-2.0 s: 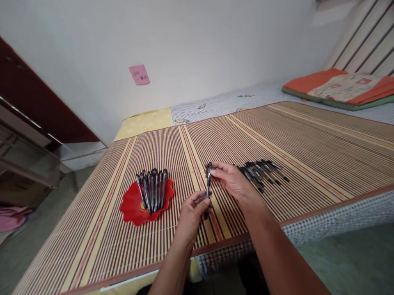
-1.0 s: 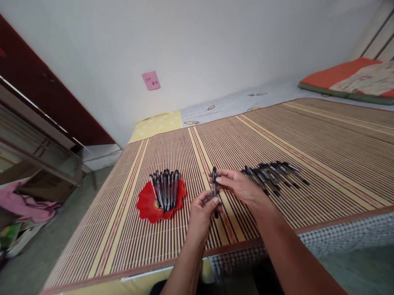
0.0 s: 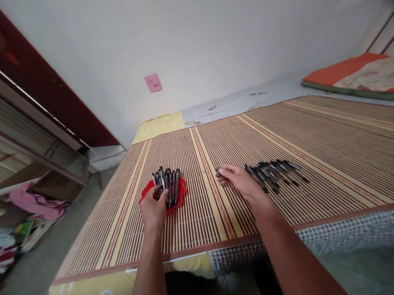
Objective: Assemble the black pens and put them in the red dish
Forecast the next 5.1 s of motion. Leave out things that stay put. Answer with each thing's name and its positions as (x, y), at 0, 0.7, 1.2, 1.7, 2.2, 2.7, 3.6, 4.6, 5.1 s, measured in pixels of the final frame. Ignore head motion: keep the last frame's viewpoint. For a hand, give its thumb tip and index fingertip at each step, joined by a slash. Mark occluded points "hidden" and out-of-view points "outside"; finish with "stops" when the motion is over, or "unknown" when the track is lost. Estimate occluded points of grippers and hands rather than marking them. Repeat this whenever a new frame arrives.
black pen barrel: hidden hidden (251, 182) (251, 182) (251, 182) (248, 183) (224, 188) hidden hidden
left hand: (166, 189)/(162, 186) (171, 188)/(170, 185) (189, 178)/(185, 194) (192, 184)/(209, 180) (187, 185)/(203, 179) (197, 186)/(206, 182) (201, 186)/(202, 187) (217, 188)/(219, 185) (218, 190)/(216, 191)
right hand: (217, 170)/(217, 172) (220, 169)/(220, 171) (274, 146)/(270, 153) (244, 155)/(243, 158) (241, 162)/(238, 162) (250, 183)/(249, 182) (241, 176)/(241, 177) (213, 178)/(213, 179) (216, 181)/(216, 181)

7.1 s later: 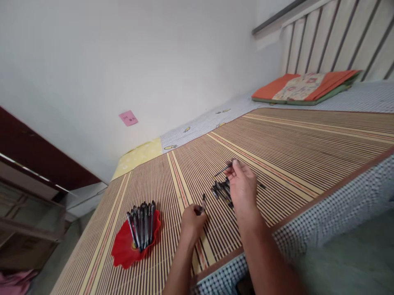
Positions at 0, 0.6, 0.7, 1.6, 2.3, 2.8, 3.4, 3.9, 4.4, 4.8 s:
black pen barrel: (203, 206) (185, 220) (185, 219) (186, 220) (179, 224) (181, 225) (179, 224) (182, 219) (180, 221) (182, 225)
thin pen refill: (222, 170) (198, 182) (197, 183) (184, 195) hidden hidden hidden hidden hidden hidden
left hand: (203, 214)/(203, 213) (186, 220)/(189, 221) (187, 221)/(189, 222) (186, 223)/(189, 223) (178, 223)/(182, 218) (181, 225)/(182, 220) (179, 223)/(181, 219) (182, 220)/(186, 218) (180, 221)/(183, 218) (183, 221)/(186, 219)
right hand: (234, 158)/(234, 162) (202, 169)/(205, 171) (201, 170)/(203, 171) (185, 179)/(186, 178) (182, 194)/(177, 191) (212, 182)/(209, 183) (197, 197)/(196, 196) (186, 197)/(183, 197) unknown

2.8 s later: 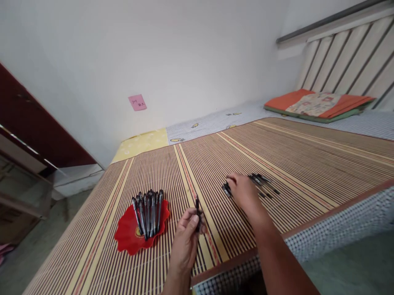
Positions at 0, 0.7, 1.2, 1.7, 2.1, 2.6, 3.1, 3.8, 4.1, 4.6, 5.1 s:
right hand: (228, 179)/(225, 179) (210, 191)/(208, 191) (202, 189)/(197, 189) unknown

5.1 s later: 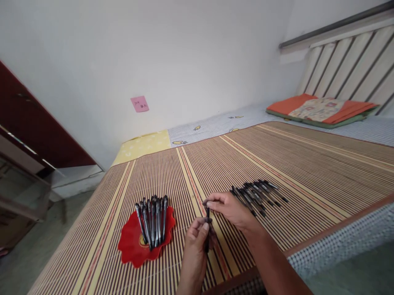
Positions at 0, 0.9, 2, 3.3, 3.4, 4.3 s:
black pen barrel: (207, 229) (205, 227) (208, 224) (207, 228) (207, 229) (134, 225)
black pen cap: (223, 206) (222, 205) (210, 199) (204, 209) (202, 208) (130, 212)
left hand: (209, 222)/(209, 222) (208, 221)/(205, 221) (211, 223)/(209, 222) (208, 224)/(209, 222) (207, 225)/(208, 222) (135, 222)/(133, 226)
right hand: (206, 203)/(203, 204) (223, 207)/(220, 206) (210, 199)/(209, 195) (204, 212)/(206, 210) (204, 210)/(204, 208) (213, 191)/(214, 196)

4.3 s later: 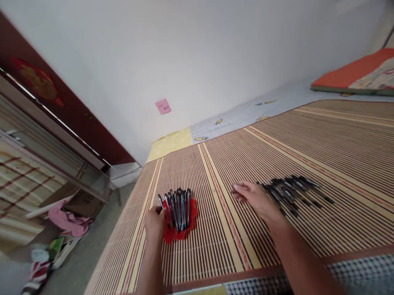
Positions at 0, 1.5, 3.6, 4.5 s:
black pen barrel: hidden hidden (216, 218) (208, 214)
left hand: (165, 207)/(164, 210) (200, 210)/(214, 204) (213, 211)/(212, 209) (218, 213)/(218, 209)
right hand: (231, 185)/(234, 190) (266, 185)/(264, 188) (231, 209)/(232, 208) (220, 198)/(222, 200)

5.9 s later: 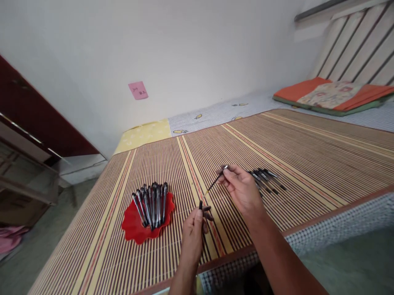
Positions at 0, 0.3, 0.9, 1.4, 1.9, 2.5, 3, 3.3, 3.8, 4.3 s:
thin pen refill: (215, 181) (213, 184) (212, 189) hidden hidden hidden hidden hidden hidden hidden
black pen cap: (207, 208) (207, 209) (207, 208) (204, 208) (203, 207) (210, 212) (206, 209) (206, 209) (207, 209) (213, 199)
left hand: (203, 209)/(210, 215) (202, 209)/(210, 211) (207, 211)/(210, 207) (200, 209)/(206, 210) (199, 208)/(203, 212) (206, 210)/(212, 212) (204, 211)/(206, 213) (203, 210)/(206, 212) (205, 210)/(206, 213) (204, 211)/(203, 212)
right hand: (224, 170)/(225, 169) (221, 171)/(221, 170) (215, 177)/(213, 175) (202, 200)/(198, 198) (205, 185)/(193, 193) (200, 202)/(199, 200) (200, 200)/(200, 198) (201, 197)/(197, 197) (200, 199)/(197, 199) (200, 192)/(200, 195)

